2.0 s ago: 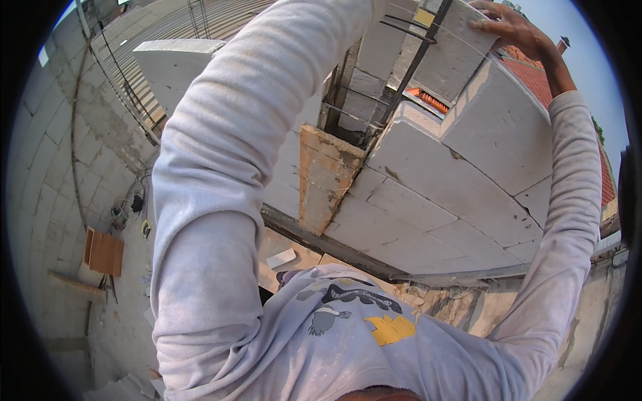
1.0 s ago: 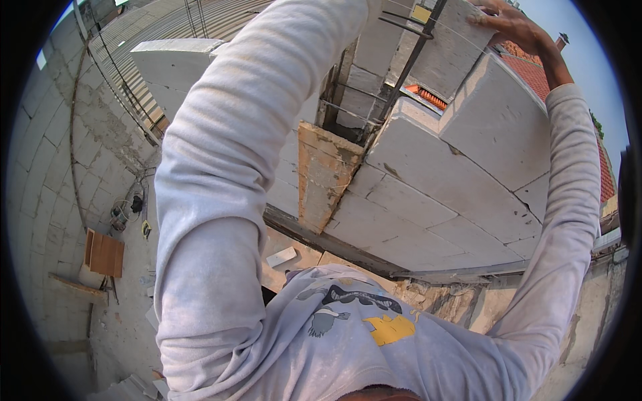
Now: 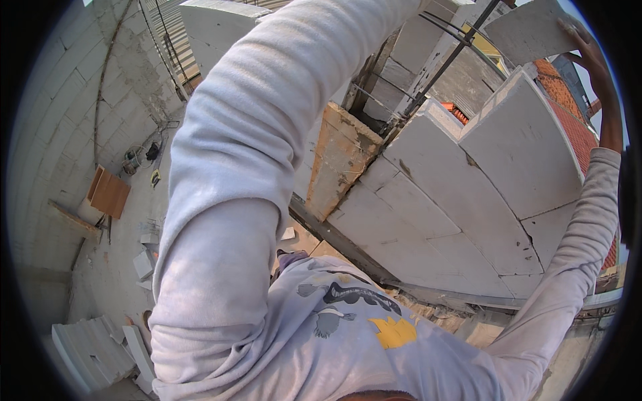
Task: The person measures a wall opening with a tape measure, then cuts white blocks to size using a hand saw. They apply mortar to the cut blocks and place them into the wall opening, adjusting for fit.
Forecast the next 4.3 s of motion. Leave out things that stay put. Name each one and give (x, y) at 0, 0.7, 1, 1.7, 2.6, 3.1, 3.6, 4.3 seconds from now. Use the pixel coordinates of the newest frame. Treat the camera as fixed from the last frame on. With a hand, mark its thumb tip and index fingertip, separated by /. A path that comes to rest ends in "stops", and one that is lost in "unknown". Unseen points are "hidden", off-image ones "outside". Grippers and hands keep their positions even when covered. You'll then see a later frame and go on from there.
small white concrete block: (530, 32) (560, 146) (356, 196) (170, 302) (162, 295) (166, 286) (152, 281) (148, 273)
hand saw with orange handle: hidden (156, 253) (156, 253) (156, 253) (154, 252) (158, 245) (148, 259) (157, 270)
right hand: (542, 33)/(539, 24) (577, 179)/(586, 143) (390, 184)/(399, 146) (197, 278)/(195, 266) (164, 258)/(161, 257) (166, 250)/(162, 252) (158, 262)/(154, 256) (168, 279)/(166, 271)

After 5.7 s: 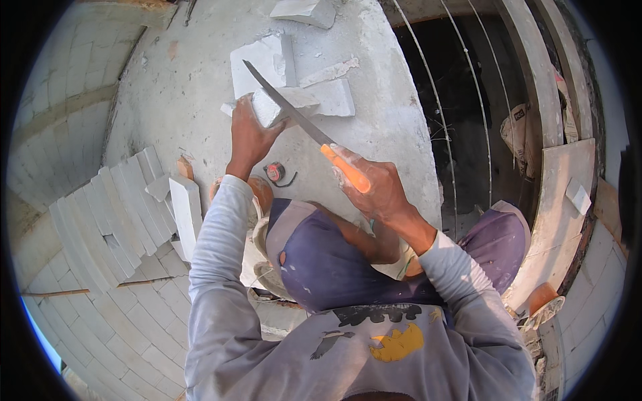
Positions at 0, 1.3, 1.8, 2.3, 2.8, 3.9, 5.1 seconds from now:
small white concrete block: (281, 105) (288, 106) (287, 105) (283, 102) (285, 101) (281, 96) (297, 87)
hand saw with orange handle: (305, 124) (320, 115) (328, 131) (323, 119) (319, 110) (327, 114) (344, 106)
left hand: (283, 120)/(253, 94) (290, 120)/(260, 92) (289, 120)/(258, 92) (289, 117)/(257, 88) (288, 111)/(256, 86) (286, 108)/(255, 79) (288, 86)/(271, 57)
right hand: (337, 164)/(335, 139) (346, 161)/(346, 136) (345, 169)/(347, 143) (343, 165)/(345, 141) (339, 157)/(342, 132) (352, 156)/(353, 134) (365, 145)/(367, 125)

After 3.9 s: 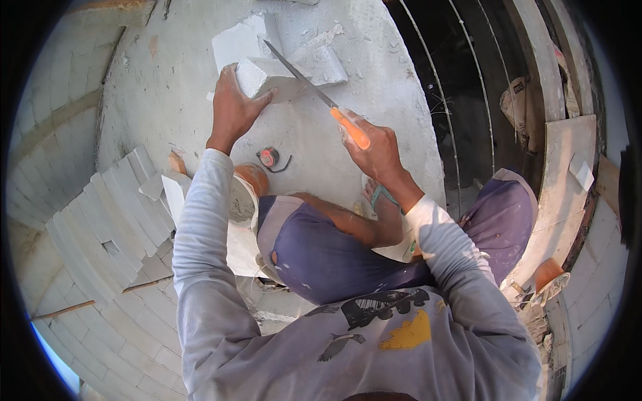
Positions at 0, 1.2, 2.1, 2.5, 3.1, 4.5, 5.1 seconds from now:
small white concrete block: (267, 79) (283, 69) (281, 70) (278, 73) (283, 72) (279, 84) (277, 86)
hand saw with orange handle: (317, 92) (333, 82) (331, 81) (329, 72) (323, 91) (311, 74) (315, 81)
left hand: (272, 91)/(236, 64) (272, 68)/(252, 41) (268, 66)/(249, 41) (268, 71)/(241, 48) (313, 103)/(277, 76) (289, 104)/(252, 73) (287, 105)/(249, 75)
right hand: (347, 135)/(347, 111) (360, 123)/(361, 102) (356, 115)/(359, 96) (356, 100)/(358, 81) (355, 141)/(358, 114) (344, 120)/(343, 92) (348, 119)/(346, 94)

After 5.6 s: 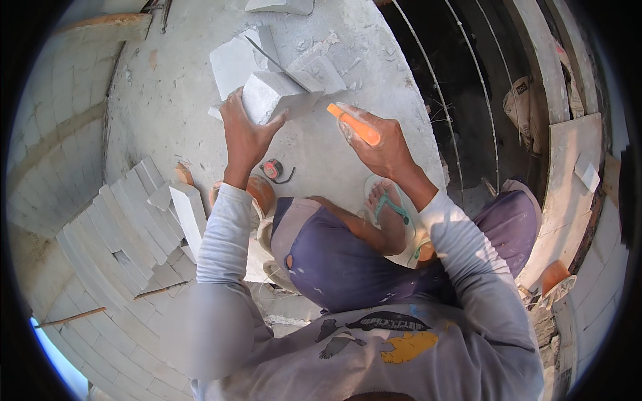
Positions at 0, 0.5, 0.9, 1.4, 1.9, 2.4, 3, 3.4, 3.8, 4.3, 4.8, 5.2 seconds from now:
small white concrete block: (273, 97) (271, 97) (271, 93) (265, 88) (264, 92) (265, 90) (261, 88) (261, 80) (264, 86) (272, 83) (273, 85) (273, 80)
hand saw with orange handle: (308, 90) (310, 96) (303, 83) (300, 82) (310, 98) (309, 95) (311, 99) (299, 71) (310, 96) (313, 76) (300, 91) (306, 76)
left hand: (286, 116)/(244, 90) (283, 113)/(242, 88) (279, 110)/(239, 87) (278, 105)/(238, 84) (277, 106)/(238, 84) (275, 106)/(236, 82) (271, 103)/(234, 81) (273, 100)/(235, 77) (272, 102)/(235, 76) (274, 99)/(239, 73) stops
right hand: (345, 138)/(343, 113) (344, 138)/(342, 110) (334, 127)/(335, 104) (325, 126)/(325, 100) (331, 140)/(331, 113) (333, 126)/(335, 102) (329, 136)/(331, 109) (322, 114)/(323, 90) (326, 138)/(329, 113) (338, 117)/(340, 95) (336, 135)/(334, 108) (336, 115)/(335, 94)

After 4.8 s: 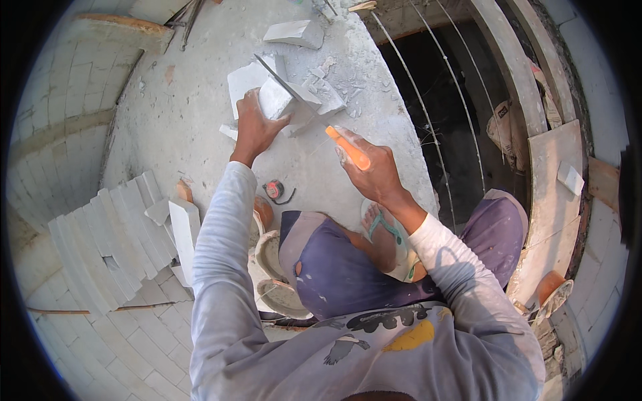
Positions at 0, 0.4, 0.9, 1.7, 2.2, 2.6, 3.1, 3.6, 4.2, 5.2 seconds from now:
small white concrete block: (287, 104) (288, 99) (283, 99) (284, 100) (286, 98) (231, 162) (252, 300) hidden hidden hidden
hand saw with orange handle: (311, 110) (316, 100) (305, 94) (304, 89) (303, 83) (279, 104) (276, 124) stops
left hand: (290, 116)/(259, 89) (291, 117)/(262, 88) (289, 115)/(259, 87) (286, 114)/(256, 87) (288, 110)/(256, 85) (220, 181)/(219, 179) (219, 334)/(222, 282) (342, 363)/(354, 290) unknown
right hand: (341, 149)/(340, 126) (341, 133)/(340, 116) (333, 127)/(333, 106) (328, 119)/(327, 100) (329, 109)/(328, 91) (312, 102)/(311, 109) (244, 352)/(310, 221) unknown

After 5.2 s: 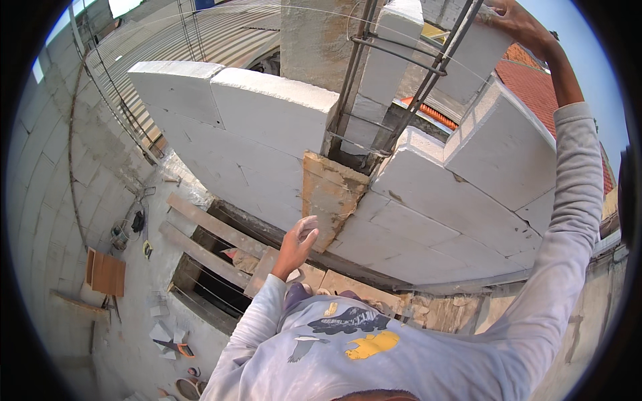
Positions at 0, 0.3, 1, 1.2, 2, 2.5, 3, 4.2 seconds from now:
small white concrete block: (466, 55) (459, 76) (449, 106) stops
left hand: (317, 231)/(315, 218) (307, 221)/(306, 207) (346, 209)/(345, 192) (354, 164)/(354, 147) outside outside (415, 147)/(407, 118) (432, 155)/(409, 118)
right hand: (476, 19)/(479, 14) (466, 43)/(464, 24) (460, 69)/(456, 45) (459, 69)/(462, 47) (454, 71)/(459, 44) (455, 80)/(460, 42) (461, 64)/(457, 48) (467, 62)/(458, 48)

